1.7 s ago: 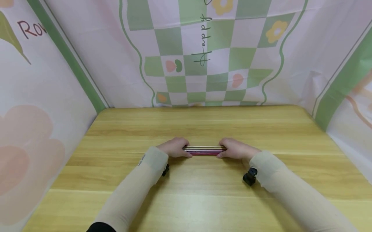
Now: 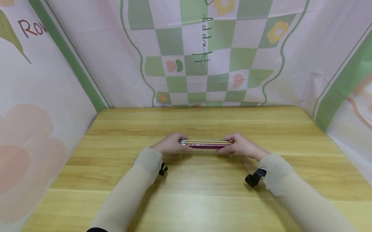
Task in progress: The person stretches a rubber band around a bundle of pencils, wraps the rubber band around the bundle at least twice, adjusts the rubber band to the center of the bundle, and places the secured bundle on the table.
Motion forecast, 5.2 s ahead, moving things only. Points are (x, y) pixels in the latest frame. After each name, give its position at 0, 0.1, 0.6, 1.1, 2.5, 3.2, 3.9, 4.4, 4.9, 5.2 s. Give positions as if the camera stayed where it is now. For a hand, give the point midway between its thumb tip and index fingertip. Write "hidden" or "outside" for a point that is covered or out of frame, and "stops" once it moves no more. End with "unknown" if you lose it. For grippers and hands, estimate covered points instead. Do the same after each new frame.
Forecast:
tan rubber band: (249, 164) (249, 164) (249, 164) (249, 164) (249, 164) (249, 164) (251, 166) (247, 160) (238, 146) (241, 144)
right hand: (226, 148) (227, 146) (232, 139) (232, 141) (228, 145) (240, 143) (250, 151) (251, 150) (249, 135) (248, 137)

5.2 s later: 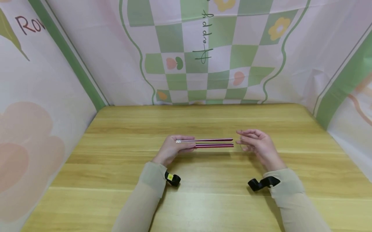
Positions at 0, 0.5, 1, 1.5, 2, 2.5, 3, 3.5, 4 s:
bundle of red striped pencils: (205, 143) (204, 143) (204, 143) (206, 144) (206, 143) (210, 144) (215, 149) (212, 140) (209, 136)
tan rubber band: (241, 142) (244, 141) (237, 141) (226, 143) (222, 143) (227, 144) (232, 148) (228, 139) (223, 133)
right hand: (249, 135) (246, 135) (239, 135) (230, 140) (226, 143) (227, 144) (234, 135) (232, 134) (239, 128)

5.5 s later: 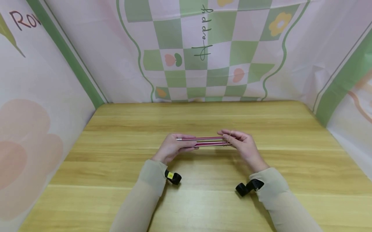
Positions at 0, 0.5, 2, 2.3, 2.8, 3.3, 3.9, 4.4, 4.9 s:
tan rubber band: (223, 140) (224, 139) (231, 145) (229, 137) (224, 133) (221, 132) (221, 135) stops
left hand: (203, 141) (203, 139) (207, 142) (204, 138) (202, 135) (198, 134) stops
right hand: (229, 133) (230, 133) (232, 135) (231, 132) (238, 128) (237, 128) (230, 135) (231, 135) (234, 135)

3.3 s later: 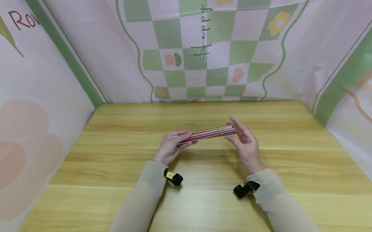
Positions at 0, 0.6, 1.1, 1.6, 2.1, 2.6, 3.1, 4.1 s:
tan rubber band: (221, 131) (220, 135) (219, 134) (221, 135) (224, 138) (224, 140) (220, 138) (219, 139)
right hand: (236, 127) (229, 134) (231, 134) (233, 135) (229, 139) stops

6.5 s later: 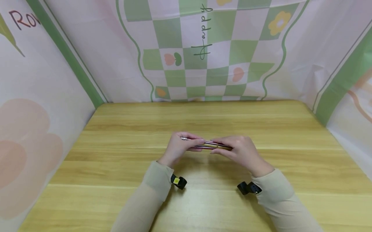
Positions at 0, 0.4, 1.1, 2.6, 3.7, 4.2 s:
left hand: (211, 140) (209, 139) (211, 140) (206, 140) (205, 140) (202, 141)
right hand: (220, 147) (224, 146) (220, 147) (231, 142) stops

